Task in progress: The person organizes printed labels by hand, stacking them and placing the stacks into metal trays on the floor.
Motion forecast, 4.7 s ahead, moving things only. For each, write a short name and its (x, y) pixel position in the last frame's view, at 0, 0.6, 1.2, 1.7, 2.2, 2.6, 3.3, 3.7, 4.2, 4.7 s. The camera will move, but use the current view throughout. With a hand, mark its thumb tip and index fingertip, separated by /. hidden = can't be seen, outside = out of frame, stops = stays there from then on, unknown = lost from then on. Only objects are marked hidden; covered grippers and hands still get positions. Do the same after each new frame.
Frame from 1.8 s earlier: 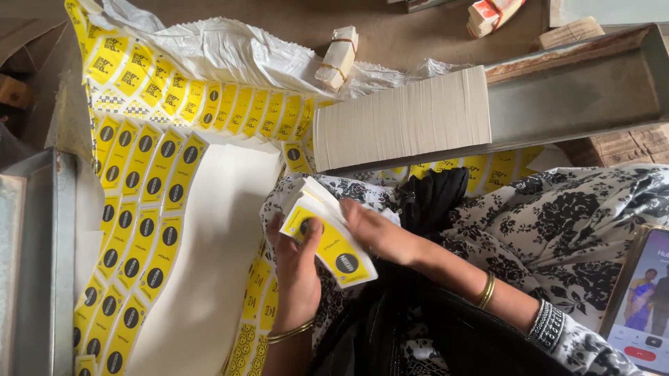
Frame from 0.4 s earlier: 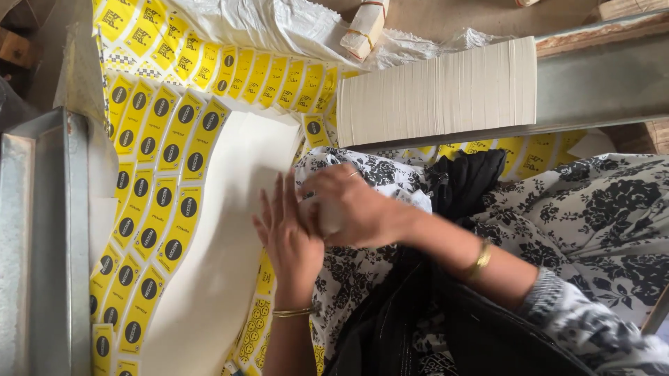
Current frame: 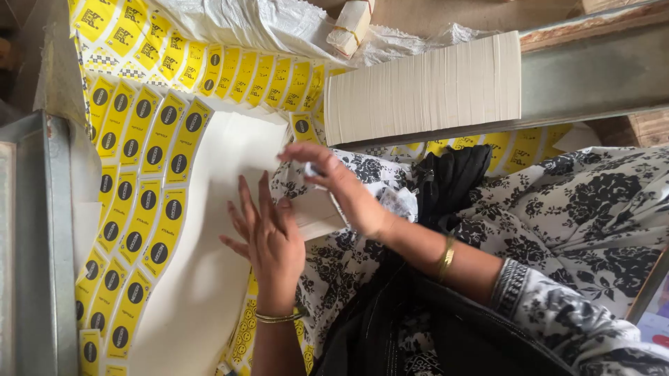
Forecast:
thick stack of yellow printed labels: (315, 213) (288, 226) (289, 220) (284, 221) (288, 220) (296, 219) (297, 227) (285, 230) (292, 227) (279, 229)
left hand: (288, 199)/(265, 175) (303, 254)/(257, 189) (283, 244)/(257, 197) (212, 269)/(228, 219) (284, 199)/(265, 180) (279, 201)/(275, 198) (281, 212)/(271, 217) (231, 239)/(211, 224) (316, 243)/(259, 194) (286, 254)/(239, 197)
right hand: (325, 167)/(289, 152) (309, 246)/(293, 195) (293, 247)/(276, 185) (302, 239)/(275, 189) (302, 239)/(278, 191) (297, 243)/(283, 192) (300, 257)/(276, 184) (296, 254)/(286, 192) stops

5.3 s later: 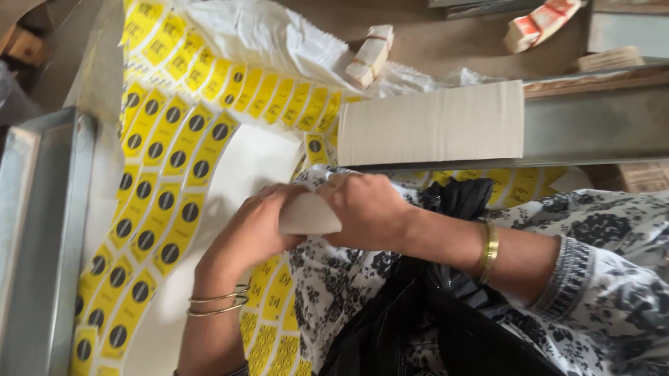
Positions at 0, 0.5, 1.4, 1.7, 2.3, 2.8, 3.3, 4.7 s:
thick stack of yellow printed labels: (314, 214) (557, 94) (531, 109) (533, 106) (532, 107) (534, 105) (518, 104) (531, 101)
left hand: (301, 235)/(308, 192) (400, 174)/(398, 130) (519, 141)/(515, 99) (523, 144)/(507, 93) (529, 110)/(502, 63) (514, 144)/(518, 92) (516, 139)/(510, 84) (524, 136)/(522, 79)
right hand: (333, 237)/(324, 192) (536, 101)/(586, 99) (548, 84)/(546, 83) (551, 99)/(544, 91) (552, 91)/(545, 81) (551, 102)/(545, 80) (538, 99)/(532, 86) (544, 94)/(539, 73)

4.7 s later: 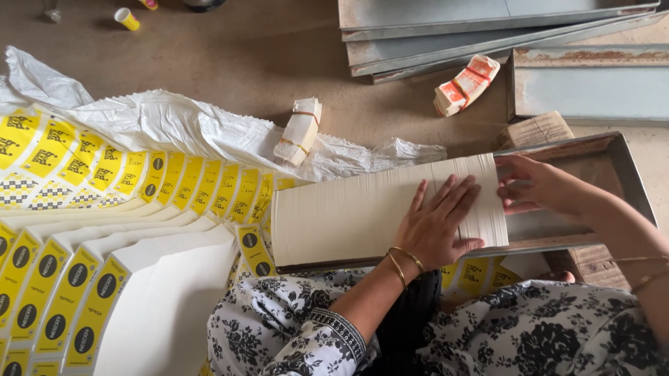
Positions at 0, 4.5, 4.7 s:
thin stack of yellow printed labels: hidden (88, 308) (115, 297)
left hand: (484, 247)/(475, 185) (122, 309)/(78, 292) (113, 307)/(83, 293)
right hand: (498, 190)/(490, 163) (399, 251)/(398, 213) (192, 265)/(190, 249)

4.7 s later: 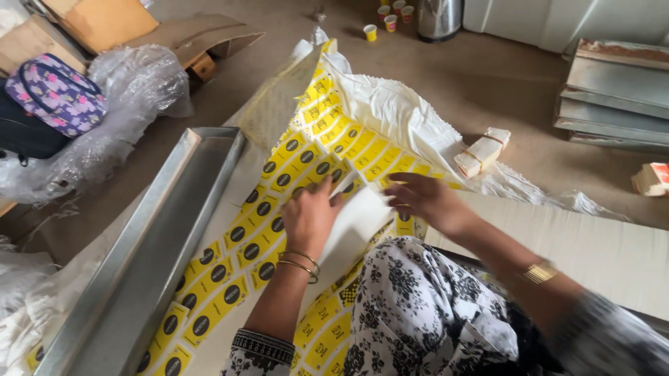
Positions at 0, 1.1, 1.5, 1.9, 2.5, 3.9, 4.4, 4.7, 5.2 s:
thin stack of yellow printed labels: (343, 188) (336, 191) (362, 202) (368, 153) (416, 282) (402, 261) outside outside outside
left hand: (338, 194)/(327, 177) (298, 185)/(306, 167) (301, 183)/(311, 165) (307, 181)/(315, 164) (392, 288)/(389, 264) (377, 261)/(386, 244) (549, 215)/(547, 185) (608, 234)/(610, 208) outside
right hand: (403, 187)/(394, 180) (333, 189)/(338, 180) (363, 197)/(370, 190) (369, 168)/(378, 156) (433, 313)/(460, 254) (422, 285)/(425, 261) outside outside outside

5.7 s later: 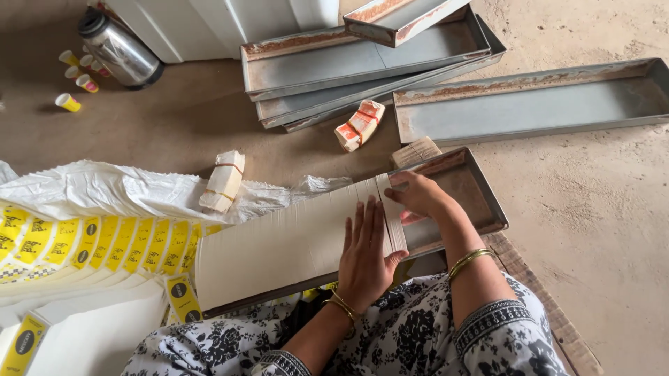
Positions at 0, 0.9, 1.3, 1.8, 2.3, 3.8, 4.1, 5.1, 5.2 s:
left hand: (407, 255)/(380, 205) (403, 235)/(370, 185) (401, 252)/(392, 207) (407, 251)/(379, 202) (406, 237)/(381, 184) (375, 179)/(362, 166) (409, 233)/(371, 187) (415, 236)/(396, 187) (412, 242)/(403, 194)

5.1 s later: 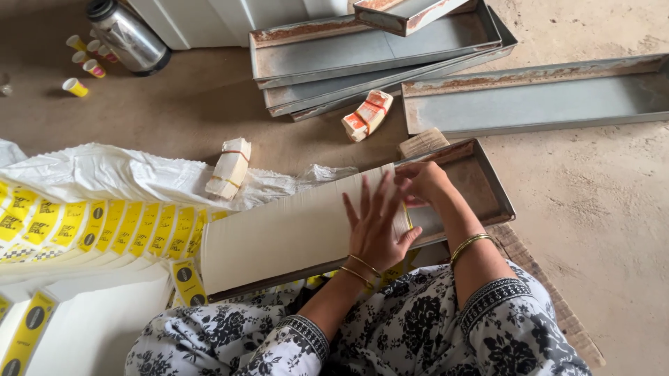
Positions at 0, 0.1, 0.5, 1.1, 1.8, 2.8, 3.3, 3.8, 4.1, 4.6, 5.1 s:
thin stack of yellow printed labels: (401, 202) (398, 202) (400, 200) (403, 198) (379, 240) stops
thin stack of yellow printed labels: hidden hidden hidden hidden hidden (37, 334) (36, 335) outside outside outside outside
left hand: (419, 228)/(401, 178) (416, 234)/(407, 185) (415, 245)/(425, 209) (411, 241)/(417, 218) (195, 300)/(177, 279) (35, 360)/(21, 343) (5, 364)/(3, 324) outside outside outside outside
right hand: (398, 182)/(395, 173) (399, 183)/(395, 173) (397, 183)/(397, 170) (399, 189)/(398, 167) (407, 191)/(401, 177) (15, 333)/(46, 328) (28, 342)/(45, 324) outside/(114, 352) outside outside outside

